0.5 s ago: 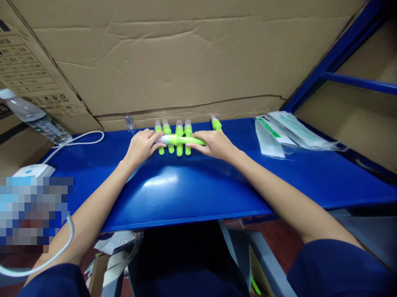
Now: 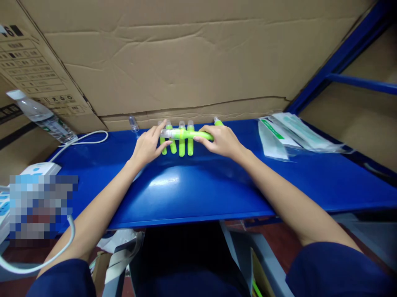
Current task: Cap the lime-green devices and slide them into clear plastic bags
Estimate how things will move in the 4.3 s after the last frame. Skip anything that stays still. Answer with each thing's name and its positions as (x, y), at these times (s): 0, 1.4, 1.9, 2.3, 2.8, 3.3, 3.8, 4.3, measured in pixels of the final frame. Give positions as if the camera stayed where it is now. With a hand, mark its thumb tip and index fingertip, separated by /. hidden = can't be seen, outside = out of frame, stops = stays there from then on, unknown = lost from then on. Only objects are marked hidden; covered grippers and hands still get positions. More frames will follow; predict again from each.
lime-green stick light with clear cap: (187, 134) (200, 137) stops
lime-green stick light: (218, 124) (218, 124) (218, 124) (221, 130) (221, 131) (220, 134) (207, 131) (190, 142)
clear plastic cap: (133, 124) (133, 124) (130, 121) (146, 118) (153, 132) (156, 131) (156, 132) (158, 134)
left hand: (171, 142)/(165, 122) (148, 133)/(145, 125) (140, 128)/(137, 123) (148, 130)/(151, 116) (159, 134)/(151, 135) (161, 136)/(156, 127) (160, 136)/(155, 129) (162, 139)/(160, 130)
right hand: (196, 137)/(199, 136) (201, 137)/(202, 137) (203, 134)/(204, 134) (218, 126)/(218, 125) (215, 137)/(224, 129) (217, 135)/(222, 136) (207, 133)/(209, 134) (195, 146)/(193, 141)

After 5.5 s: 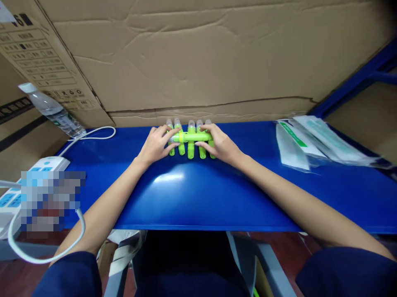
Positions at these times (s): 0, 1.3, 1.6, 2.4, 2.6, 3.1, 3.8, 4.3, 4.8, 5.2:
lime-green stick light: (193, 137) (192, 133) (193, 134) (194, 135) (194, 136) (195, 138) (195, 140) (194, 144) (189, 150) (189, 150)
clear plastic cap: (174, 138) (169, 135) (169, 134) (171, 137) (171, 137) (174, 139) (173, 137) (171, 151) (172, 145) (173, 141)
left hand: (178, 144)/(179, 129) (176, 140)/(172, 126) (177, 140)/(173, 127) (180, 143)/(175, 128) (180, 143)/(175, 128) (183, 145)/(178, 132) (183, 144)/(180, 130) (184, 142)/(178, 156) (175, 137)/(166, 155) (173, 139)/(164, 149)
right hand: (198, 143)/(197, 129) (210, 135)/(207, 127) (211, 137)/(209, 132) (212, 138)/(212, 132) (212, 138)/(211, 134) (213, 141)/(211, 136) (211, 136)/(219, 146) (208, 139)/(209, 131) (198, 150)/(208, 149) (200, 147)/(207, 156)

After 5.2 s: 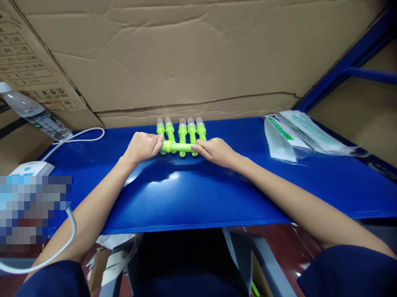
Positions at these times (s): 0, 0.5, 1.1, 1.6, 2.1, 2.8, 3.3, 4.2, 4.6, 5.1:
lime-green stick light: (179, 147) (184, 136) (223, 115) (225, 121) (208, 133) stops
clear plastic cap: (163, 138) (164, 132) (205, 114) (206, 120) (199, 121) (202, 120) stops
clear plastic bag with green label: (290, 130) (290, 130) (290, 130) (290, 130) (290, 130) (290, 130) (258, 129) (193, 127) (184, 146) (179, 139)
left hand: (163, 137)/(155, 148) (166, 133)/(164, 124) (164, 134)/(166, 124) (165, 137)/(168, 132) (164, 139)/(168, 135) (165, 141)/(168, 138) (164, 140)/(168, 138) (171, 142)/(176, 124) (169, 144)/(184, 128) (161, 140)/(163, 127)
right hand: (190, 144)/(199, 153) (197, 131)/(204, 144) (244, 110)/(244, 125) (235, 119)/(242, 127) (210, 139)/(219, 145) (284, 113)/(301, 105) unknown

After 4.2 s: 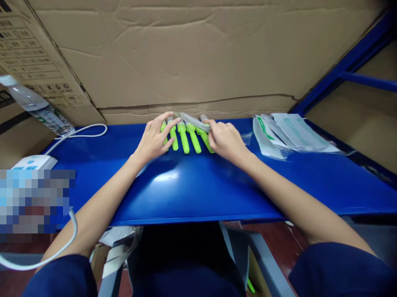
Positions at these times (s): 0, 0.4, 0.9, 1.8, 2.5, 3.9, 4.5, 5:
lime-green stick light: (205, 121) (205, 121) (205, 121) (205, 121) (205, 121) (218, 135) (198, 134) (198, 137)
clear plastic cap: (203, 118) (203, 118) (203, 118) (203, 118) (203, 118) (205, 122) (182, 127) (179, 135)
clear plastic bag with green label: (197, 124) (189, 141) (183, 135) (181, 133) (164, 136) (152, 138) stops
left hand: (175, 139)/(179, 121) (172, 140)/(187, 126) (164, 137)/(166, 124) (171, 134)/(172, 134) (178, 140)/(176, 120) (168, 140)/(162, 129) (164, 138)/(158, 127) (168, 140)/(164, 130)
right hand: (211, 132)/(205, 123) (195, 142)/(190, 129) (207, 130)/(207, 128) (206, 129)/(204, 125) (194, 140)/(192, 138) (216, 137)/(219, 138) (207, 143)/(205, 138) (205, 143)/(201, 137)

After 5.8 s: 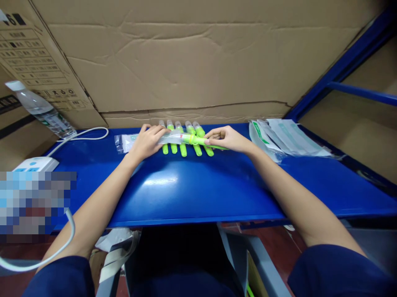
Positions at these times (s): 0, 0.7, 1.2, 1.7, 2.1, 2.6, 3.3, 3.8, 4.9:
lime-green stick light: (198, 141) (190, 137) (185, 141) (179, 143) (176, 147) (174, 144) (177, 147) (177, 149) (193, 132)
clear plastic cap: (177, 138) (168, 138) hidden hidden hidden hidden hidden hidden (188, 114)
clear plastic bag with green label: (153, 141) (157, 142) (162, 147) (166, 146) (171, 147) (172, 145) (173, 147) (172, 149) (190, 130)
left hand: (162, 141)/(169, 133) (167, 142)/(172, 132) (173, 149)/(177, 136) (174, 147)/(177, 136) (174, 147)/(185, 141) (173, 144)/(183, 138) (178, 148)/(189, 140) (186, 151)/(188, 145) (182, 146)/(189, 142)
right hand: (203, 144)/(202, 142) (203, 141)/(201, 134) (199, 142)/(200, 137) (200, 142)/(195, 140) (196, 147)/(196, 147) (202, 131)/(197, 142) (196, 136)/(199, 141) (188, 144)/(197, 148) (190, 148)/(189, 147)

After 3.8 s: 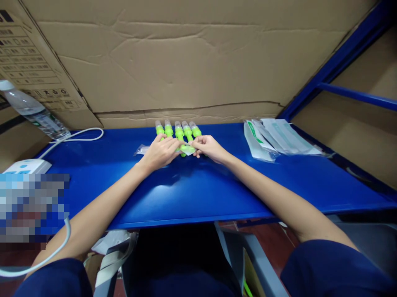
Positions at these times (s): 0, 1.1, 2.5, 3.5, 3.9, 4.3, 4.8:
lime-green stick light: (174, 149) (189, 133) (215, 138) stops
clear plastic cap: hidden (183, 115) (210, 126) stops
clear plastic bag with green label: (169, 149) (186, 130) (215, 137) stops
left hand: (182, 151)/(184, 145) (178, 147)/(185, 143) (167, 144)/(171, 138) (166, 144)/(169, 139) stops
right hand: (184, 144)/(193, 148) (186, 148)/(185, 147) (210, 145)/(227, 146) (250, 128)/(261, 126) (249, 130)/(258, 130) (248, 135)/(259, 133) (250, 133)/(254, 128)

